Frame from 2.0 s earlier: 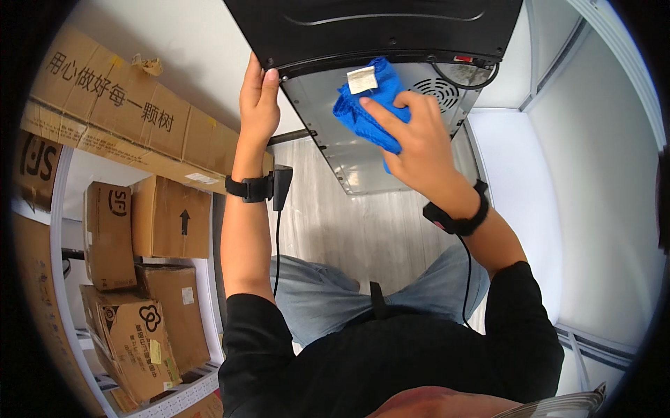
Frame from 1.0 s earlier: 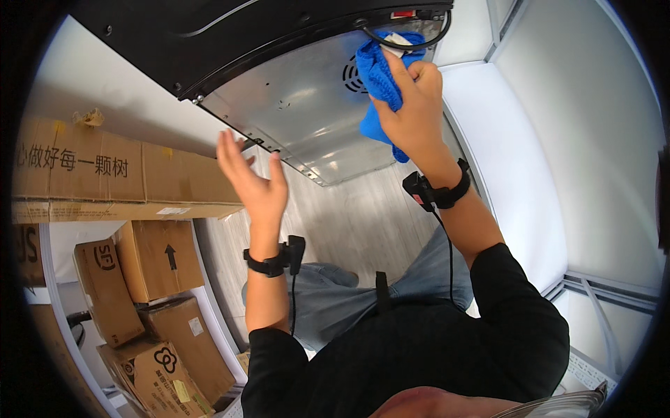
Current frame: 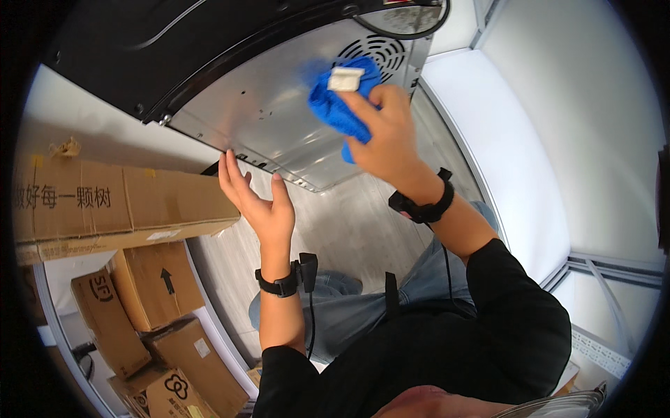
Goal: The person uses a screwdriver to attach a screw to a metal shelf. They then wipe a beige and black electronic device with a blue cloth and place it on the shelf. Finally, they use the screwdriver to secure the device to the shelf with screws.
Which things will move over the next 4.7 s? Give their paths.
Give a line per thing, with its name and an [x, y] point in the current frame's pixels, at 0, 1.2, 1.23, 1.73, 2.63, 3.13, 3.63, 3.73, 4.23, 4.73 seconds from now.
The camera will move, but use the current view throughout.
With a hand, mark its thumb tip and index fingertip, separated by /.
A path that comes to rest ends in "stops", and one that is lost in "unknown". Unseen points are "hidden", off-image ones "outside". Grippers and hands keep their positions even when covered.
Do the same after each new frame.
bright blue cloth with white tag: [343, 99] [417, 75] [418, 76] [408, 100] [275, 163] [319, 135] [321, 119] [370, 104] [403, 114] [288, 158]
left hand: [272, 176]/[230, 150] [278, 171]/[235, 150] [279, 172]/[235, 150] [279, 175]/[235, 151] [253, 179]/[223, 159] [272, 175]/[261, 164] [289, 172]/[268, 150] [288, 172]/[265, 150] [285, 170]/[263, 154] [258, 193]/[252, 184]
right hand: [354, 131]/[338, 92] [409, 87]/[426, 35] [409, 88]/[426, 38] [402, 117]/[413, 75] [294, 173]/[266, 162] [330, 155]/[317, 134] [335, 141]/[329, 116] [366, 128]/[370, 98] [399, 125]/[409, 97] [301, 168]/[286, 158]

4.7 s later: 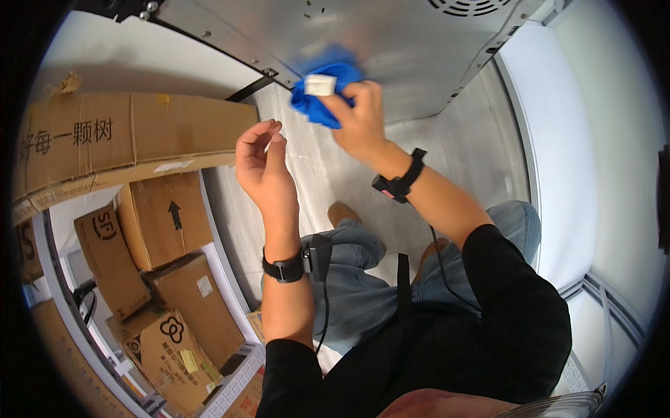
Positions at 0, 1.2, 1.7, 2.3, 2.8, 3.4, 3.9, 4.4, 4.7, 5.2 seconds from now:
bright blue cloth with white tag: [322, 94] [337, 113] [413, 95] [447, 104] [441, 102] [385, 101] [378, 104] [381, 101] [360, 113] [432, 94]
left hand: [275, 137]/[269, 124] [310, 102]/[310, 114] [304, 99]/[307, 106] [305, 105]/[305, 103] [307, 108]/[306, 105] [320, 120]/[316, 121] [327, 111]/[317, 114] [328, 109]/[325, 120] [332, 111]/[332, 120] [347, 117]/[340, 108]
right hand: [338, 109]/[319, 94] [335, 133]/[338, 111] [409, 114]/[415, 92] [436, 105]/[465, 92] [437, 106]/[456, 87] [383, 118]/[389, 99] [377, 120]/[384, 97] [377, 118]/[392, 99] [368, 129]/[370, 112] [424, 98]/[444, 81]

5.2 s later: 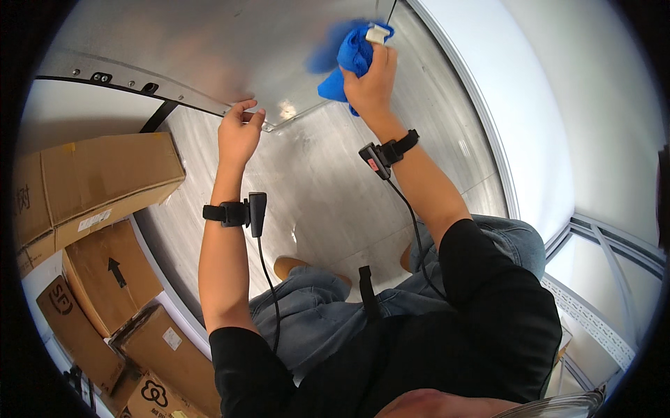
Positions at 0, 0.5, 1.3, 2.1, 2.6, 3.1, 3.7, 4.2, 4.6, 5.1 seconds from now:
bright blue cloth with white tag: [355, 57] [279, 94] [274, 107] [276, 129] [298, 122] [345, 94] [333, 97] [283, 100] [341, 76] [349, 70]
left hand: [261, 111]/[253, 104] [257, 121]/[250, 105] [236, 135]/[238, 125] [259, 152]/[262, 138] [261, 144]/[263, 133] [276, 130]/[277, 121] [251, 130]/[240, 116] [251, 129]/[240, 116] [255, 123]/[242, 114] [255, 123]/[241, 116]
right hand: [346, 66]/[367, 39] [291, 116]/[286, 94] [293, 120]/[277, 106] [290, 133]/[272, 130] [309, 128]/[296, 123] [354, 103]/[348, 89] [331, 93]/[354, 81] [276, 103]/[304, 79] [336, 71]/[371, 53] [344, 66]/[377, 42]

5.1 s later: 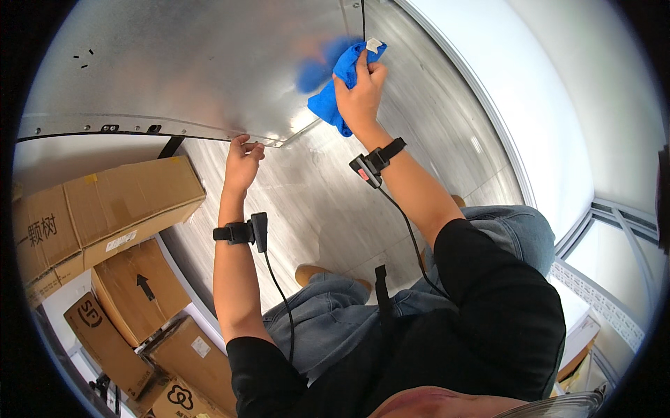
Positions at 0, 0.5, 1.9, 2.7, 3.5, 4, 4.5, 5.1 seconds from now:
bright blue cloth with white tag: [341, 82] [346, 70] [344, 34] [314, 58] [269, 131] [306, 139] [350, 113] [310, 138]
left hand: [261, 143]/[249, 137] [261, 142]/[250, 137] [264, 142]/[251, 131] [258, 146]/[250, 134] [256, 156]/[252, 142] [267, 159]/[261, 147] [271, 152]/[259, 139] [254, 171]/[241, 159]
right hand: [336, 78]/[364, 50] [341, 67]/[368, 36] [339, 54]/[343, 17] [312, 81]/[310, 43] [285, 139]/[264, 130] [305, 147]/[296, 144] [351, 120]/[345, 113] [310, 145]/[301, 140]

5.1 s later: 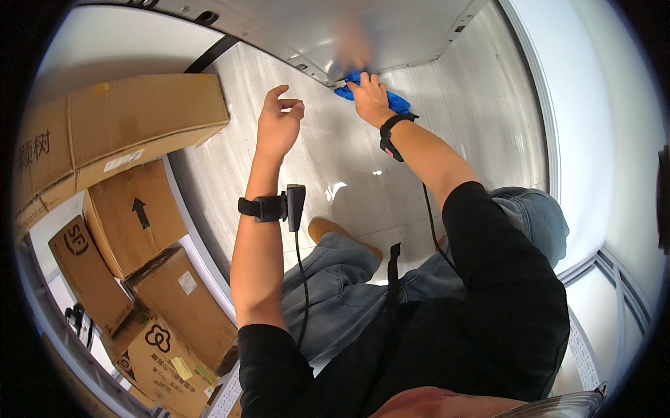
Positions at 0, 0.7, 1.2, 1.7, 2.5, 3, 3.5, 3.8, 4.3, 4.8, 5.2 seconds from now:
bright blue cloth with white tag: [361, 88] [361, 33] hidden hidden hidden hidden hidden outside outside outside [449, 11]
left hand: [298, 107]/[285, 91] [304, 67]/[306, 60] [256, 23]/outside [262, 5]/outside outside outside outside outside outside [249, 1]/outside [258, 1]/outside
right hand: [359, 96]/[350, 87] [370, 50]/[366, 14] unknown

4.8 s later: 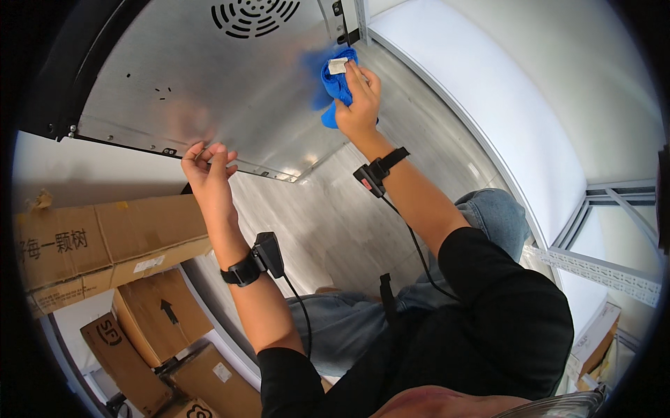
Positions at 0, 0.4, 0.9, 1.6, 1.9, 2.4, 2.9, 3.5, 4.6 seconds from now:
bright blue cloth with white tag: [336, 82] [340, 95] [348, 118] [341, 113] [342, 114] [339, 121] [299, 142] [306, 170] hidden
left hand: [219, 146]/[204, 143] [224, 144]/[204, 141] [232, 145]/[213, 143] [235, 144]/[214, 144] [236, 143]/[214, 143] [255, 148]/[230, 140] [258, 155]/[233, 147] [319, 212]/[299, 163] unknown
right hand: [344, 95]/[347, 62] [342, 106]/[349, 77] [348, 126]/[358, 100] [340, 122]/[352, 95] [341, 121]/[346, 97] [338, 130]/[348, 105] [306, 158]/[294, 137] [314, 197]/[288, 178] unknown

